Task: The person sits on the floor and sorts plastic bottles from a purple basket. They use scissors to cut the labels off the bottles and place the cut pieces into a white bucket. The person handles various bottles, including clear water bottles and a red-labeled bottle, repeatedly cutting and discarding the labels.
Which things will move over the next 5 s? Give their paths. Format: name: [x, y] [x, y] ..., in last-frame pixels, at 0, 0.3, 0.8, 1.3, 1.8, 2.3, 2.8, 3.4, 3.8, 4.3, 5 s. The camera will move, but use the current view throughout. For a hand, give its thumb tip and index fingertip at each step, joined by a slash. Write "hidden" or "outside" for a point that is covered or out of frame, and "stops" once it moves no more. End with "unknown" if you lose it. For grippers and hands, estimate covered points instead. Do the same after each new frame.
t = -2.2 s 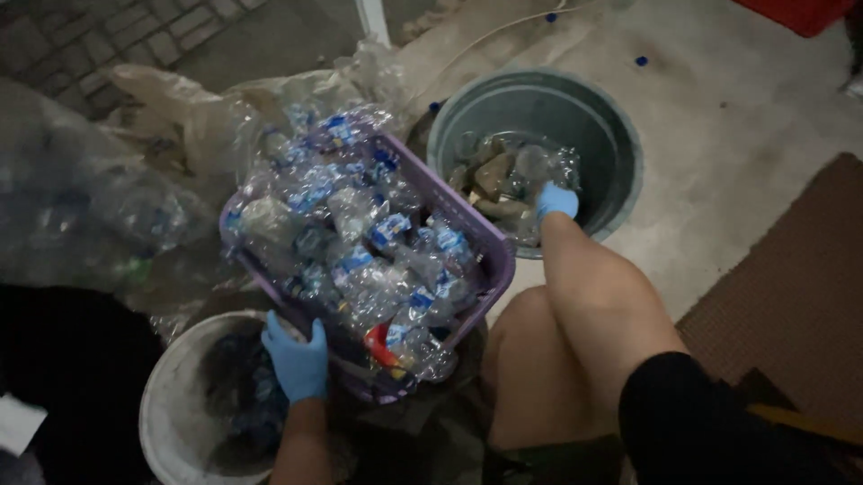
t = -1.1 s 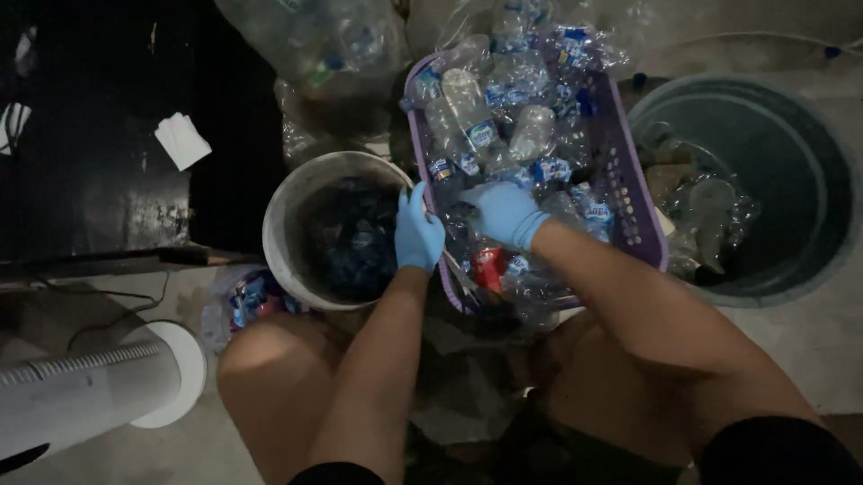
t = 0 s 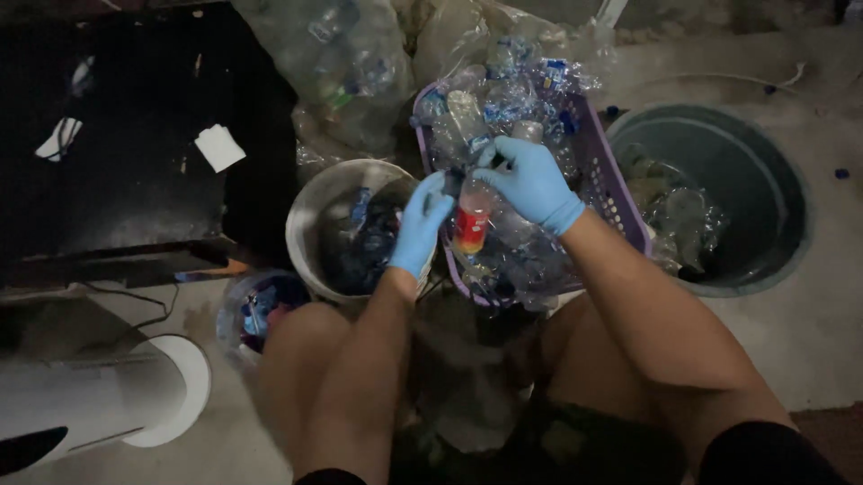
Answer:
clear plastic bottle with yellow neck: [473, 213] [444, 198] [395, 178] [383, 149] [383, 136] [374, 125] [381, 124] [374, 117] [368, 117] [359, 119] [401, 136]
dark-handled scissors: [477, 291] [477, 291] [468, 269] [473, 239] [477, 210] [478, 231] [473, 231] [467, 233] [463, 236] [465, 239] [463, 269]
red and yellow bottle label: [471, 228] [449, 225] [407, 196] [398, 172] [399, 156] [390, 148] [397, 151] [389, 146] [385, 147] [379, 149] [413, 164]
left hand: [456, 201]/[444, 177] [476, 207]/[455, 164] [388, 160]/[403, 158] [368, 146]/[367, 132] [378, 129]/[390, 125] [377, 123]/[379, 115] [389, 128]/[377, 111] [390, 129]/[363, 103] [384, 123]/[362, 101] [365, 121]/[357, 106] [410, 135]/[396, 120]
right hand: [471, 176]/[482, 163] [490, 179]/[492, 156] [481, 276]/[484, 278] [489, 262]/[489, 249] [479, 221]/[464, 219] [477, 241]/[462, 234] [464, 243]/[462, 243] [459, 243]/[460, 252] [453, 249]/[461, 254] [471, 266]/[478, 252] [479, 282]/[485, 284]

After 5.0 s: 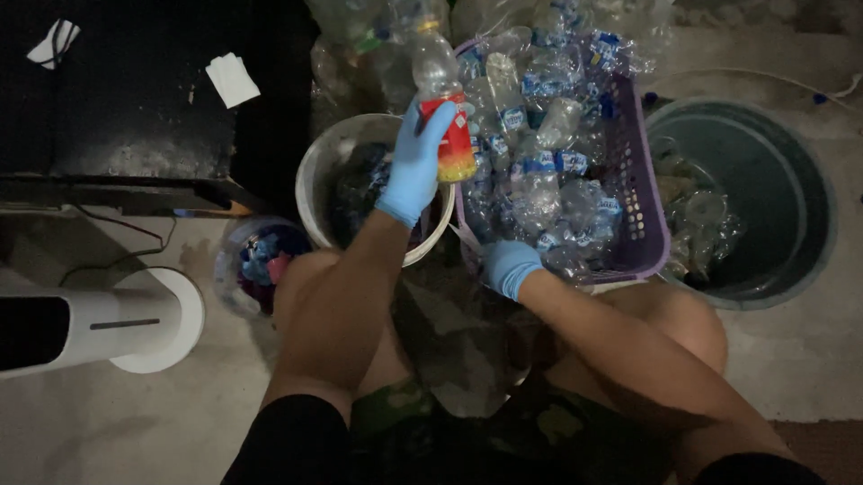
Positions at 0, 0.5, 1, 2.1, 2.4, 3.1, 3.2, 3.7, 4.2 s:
clear plastic bottle with yellow neck: [442, 105] [465, 113] [537, 106] [551, 104] [560, 101] [557, 103] [561, 100] [561, 102] [552, 103]
dark-handled scissors: [476, 248] [487, 270] stops
red and yellow bottle label: [450, 139] [469, 151] [525, 134] [540, 136] [548, 131] [543, 134] [547, 131] [545, 134] [539, 134]
left hand: [451, 105]/[436, 84] [476, 119]/[457, 89] [511, 173]/[496, 119] [513, 175]/[515, 168] [523, 178]/[523, 170] [509, 173]/[511, 169] [514, 175]/[514, 167] [516, 176]/[515, 172] [507, 170]/[506, 167]
right hand: [490, 263]/[495, 266] [495, 199]/[505, 196] [522, 153]/[522, 133] [525, 154]/[532, 134] stops

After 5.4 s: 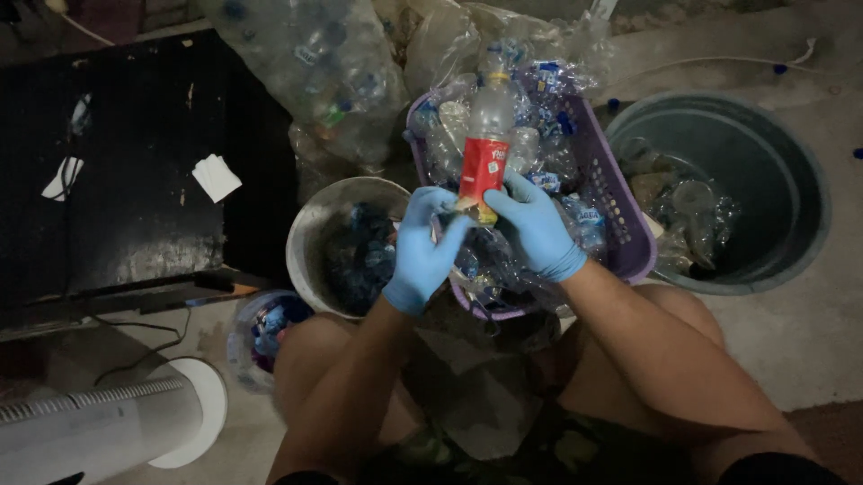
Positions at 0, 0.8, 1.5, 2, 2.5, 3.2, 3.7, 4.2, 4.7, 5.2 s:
clear plastic bottle with yellow neck: [488, 145] [518, 168] [489, 165] [504, 168] [473, 168] [488, 158] [461, 173] [452, 173] [464, 171] [474, 162]
red and yellow bottle label: [483, 174] [503, 192] [486, 193] [482, 197] [477, 192] [458, 197] [448, 194] [447, 209] [448, 208] [366, 213]
left hand: [465, 211]/[455, 205] [475, 216]/[474, 221] [491, 222]/[470, 228] [457, 208]/[455, 230] [467, 207]/[461, 204] [458, 208]/[452, 194] [448, 206]/[445, 194] [450, 202]/[436, 194] [454, 202]/[444, 187] [388, 219]/[373, 210]
right hand: [479, 197]/[480, 176] [482, 200]/[487, 190] [476, 190]/[478, 175] [514, 178]/[492, 173] [468, 209]/[480, 173] [475, 194]/[493, 158] [483, 201]/[483, 172] [456, 223]/[477, 179] [464, 221]/[480, 171] [483, 203]/[497, 163]

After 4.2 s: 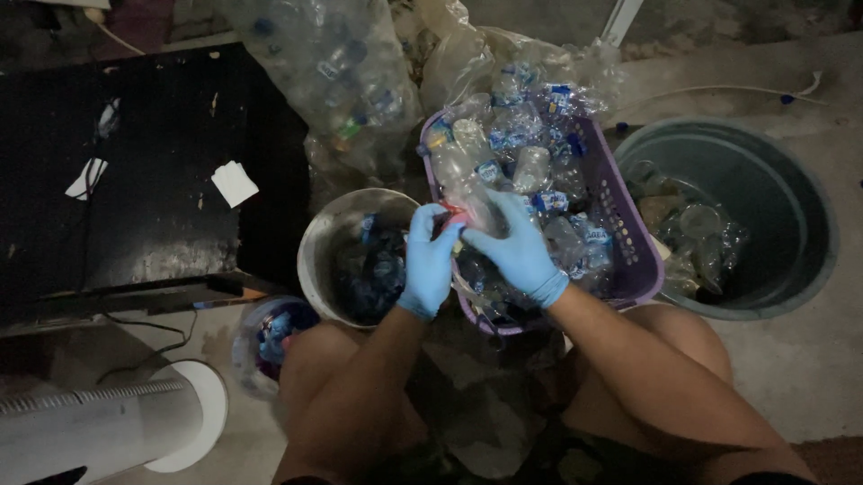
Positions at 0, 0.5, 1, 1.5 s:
clear plastic bottle with yellow neck: [462, 186] [474, 185] [483, 176] [466, 188]
red and yellow bottle label: [456, 221] [457, 220] [374, 223] [358, 242]
left hand: [459, 214]/[446, 206] [463, 215]/[454, 200] [396, 229]/[381, 221] [387, 254]/[336, 252]
right hand: [465, 235]/[486, 193] [473, 233]/[489, 185] [492, 217]/[506, 178] [472, 233]/[485, 195]

